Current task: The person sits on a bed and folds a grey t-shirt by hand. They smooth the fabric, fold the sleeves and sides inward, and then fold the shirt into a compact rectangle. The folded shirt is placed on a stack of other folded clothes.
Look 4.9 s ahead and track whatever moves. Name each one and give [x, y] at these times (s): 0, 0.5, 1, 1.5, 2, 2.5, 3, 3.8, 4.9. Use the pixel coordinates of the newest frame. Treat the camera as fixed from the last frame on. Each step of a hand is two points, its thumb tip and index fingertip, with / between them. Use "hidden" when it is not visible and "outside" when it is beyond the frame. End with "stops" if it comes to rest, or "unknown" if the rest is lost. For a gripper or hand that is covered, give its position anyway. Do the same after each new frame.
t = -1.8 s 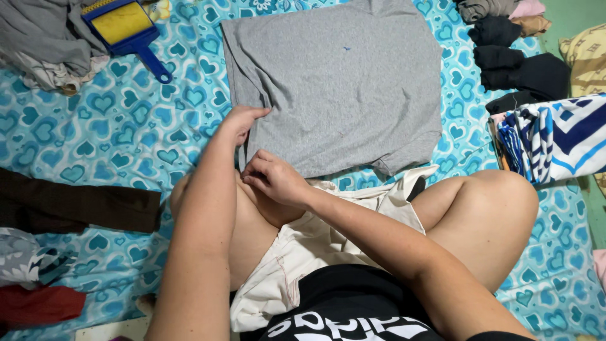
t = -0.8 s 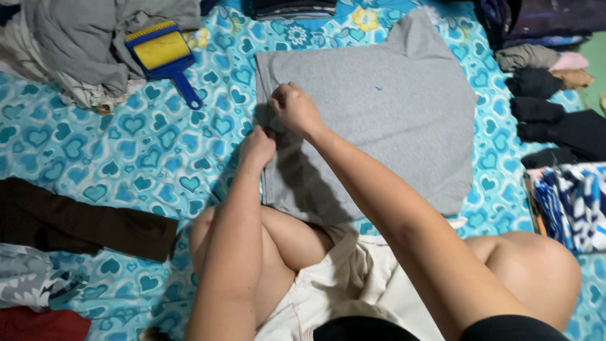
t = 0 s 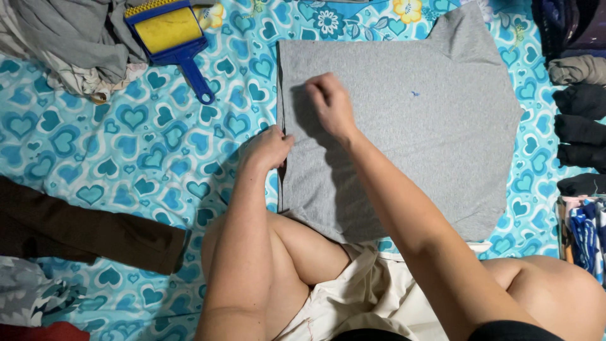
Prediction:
grey t-shirt: [398, 134] [399, 141] [386, 147] [391, 149] [383, 140] [384, 137] [384, 142] [393, 134] [381, 144]
left hand: [295, 135]/[278, 136] [286, 133]/[282, 133] [295, 116]/[282, 124] [290, 117]/[277, 124] [279, 79]/[266, 83] [283, 45]/[268, 48] [274, 36]/[266, 44] [272, 28]/[267, 35] [270, 34]/[264, 42]
right hand: [310, 90]/[310, 86] [292, 156]/[291, 128] [497, 157]/[511, 163] [504, 154]/[525, 154] [406, 119]/[432, 97] [314, 125]/[317, 97] [282, 123]/[285, 97] [298, 52]/[299, 30] [258, 103]/[266, 70]

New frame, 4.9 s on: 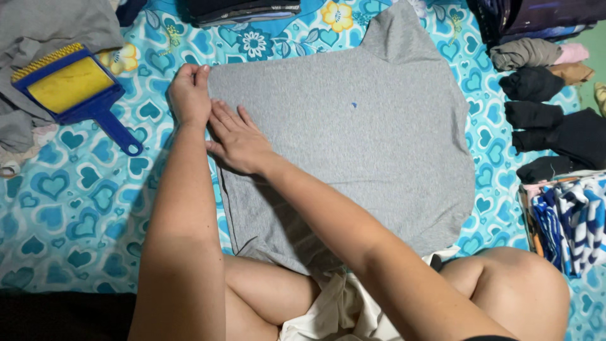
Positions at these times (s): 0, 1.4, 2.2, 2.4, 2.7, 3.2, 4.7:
grey t-shirt: [341, 156] [352, 165] [358, 167] [352, 154] [343, 146] [346, 146] [368, 159]
left hand: [205, 66]/[201, 74] [258, 203]/[238, 201] [235, 213]/[216, 203] [291, 202]/[291, 190] [364, 194]/[357, 168] [370, 196]/[362, 167] [415, 192]/[407, 164]
right hand: [202, 143]/[205, 107] [447, 191]/[449, 198] [455, 202]/[481, 194] [465, 185]/[477, 187] [472, 162]/[465, 165] [450, 148]/[448, 149] [468, 165]/[483, 139]

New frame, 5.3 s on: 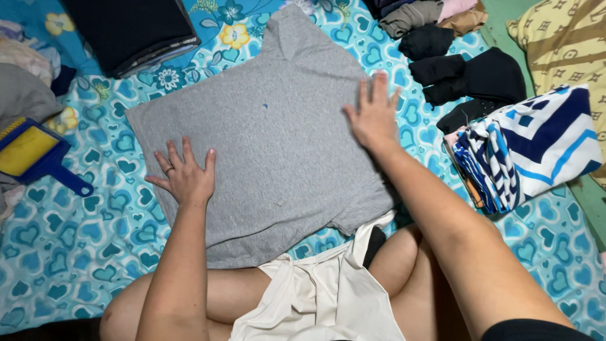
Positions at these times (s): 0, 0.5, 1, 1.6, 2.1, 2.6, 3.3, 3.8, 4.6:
grey t-shirt: [269, 153] [260, 153] [265, 138] [271, 153] [276, 181] [283, 190] [285, 176] [281, 178] [256, 137]
left hand: [213, 153]/[184, 138] [186, 121]/[158, 108] [207, 111]/[179, 92] [159, 106]/[143, 96] [153, 193]/[154, 184] [177, 209]/[175, 201] [231, 165]/[215, 146] [163, 165]/[159, 167] [204, 117]/[189, 102]
right hand: [336, 111]/[354, 84] [325, 66]/[348, 43] [270, 85]/[287, 54] [297, 34]/[312, 18] [367, 131]/[360, 122] [391, 141]/[376, 129] [317, 104]/[331, 82] [356, 76]/[366, 73] [276, 78]/[281, 57]

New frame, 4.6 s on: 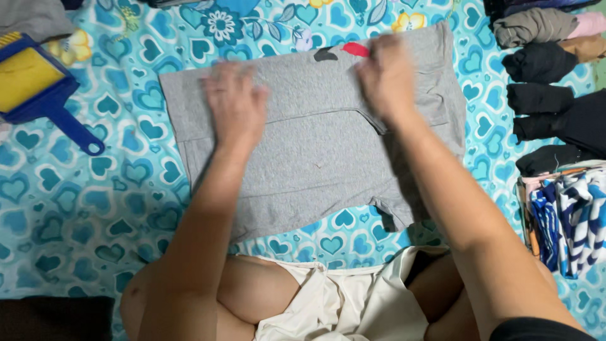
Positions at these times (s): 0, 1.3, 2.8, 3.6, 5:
grey t-shirt: [317, 131] [323, 128] [341, 142] [335, 142] [334, 121]
left hand: [265, 91]/[251, 67] [226, 178]/[206, 176] [285, 225]/[292, 210] [246, 223]/[248, 203] [190, 153]/[189, 145]
right hand: [360, 67]/[375, 41] [438, 179]/[445, 149] [440, 196]/[426, 186] [410, 212]/[401, 196] [471, 144]/[474, 142]

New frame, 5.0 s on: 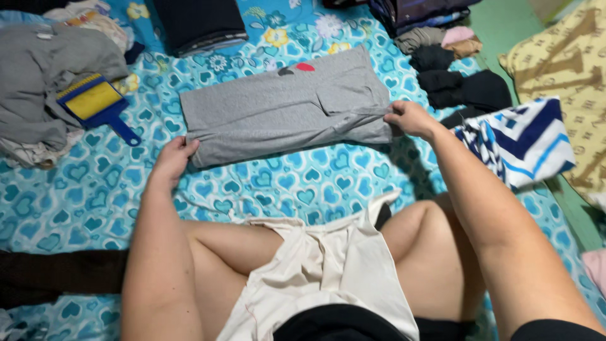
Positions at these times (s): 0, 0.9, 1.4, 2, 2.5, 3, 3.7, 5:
grey t-shirt: [288, 112] [269, 103] [274, 106] [275, 95] [275, 102] [275, 98] [280, 110] [281, 108]
left hand: [196, 142]/[197, 141] [184, 101]/[180, 112] [190, 118]/[184, 123] [228, 104]/[217, 97] [223, 116]/[205, 104] [221, 117]/[201, 105] [332, 64]/[326, 58] [333, 110]/[324, 88]
right hand: [385, 118]/[389, 118] [336, 47]/[340, 45] [368, 75]/[373, 84] [323, 95]/[332, 79] [334, 86]/[351, 72] [303, 105]/[314, 84] [345, 53]/[351, 54] [345, 92]/[355, 74]

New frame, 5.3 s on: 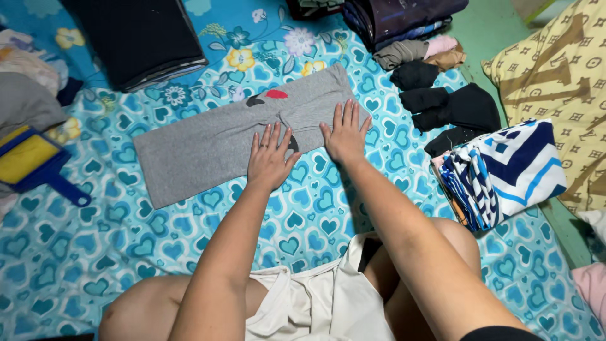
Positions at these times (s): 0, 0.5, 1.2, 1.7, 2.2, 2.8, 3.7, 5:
grey t-shirt: [254, 136] [265, 124] [263, 123] [286, 117] [284, 114] [281, 116] [323, 99] [343, 99]
left hand: [300, 155]/[289, 128] [182, 174]/[153, 167] [200, 150]/[191, 134] [236, 155]/[229, 140] [248, 168]/[245, 156] [247, 174]/[252, 167] [225, 154]/[221, 150] [232, 155]/[224, 150]
right hand: [320, 126]/[338, 104] [255, 189]/[265, 159] [182, 140]/[189, 136] [286, 112]/[293, 100] [280, 110]/[286, 90] [226, 137]/[224, 112] [321, 109]/[311, 107] [342, 116]/[351, 106]

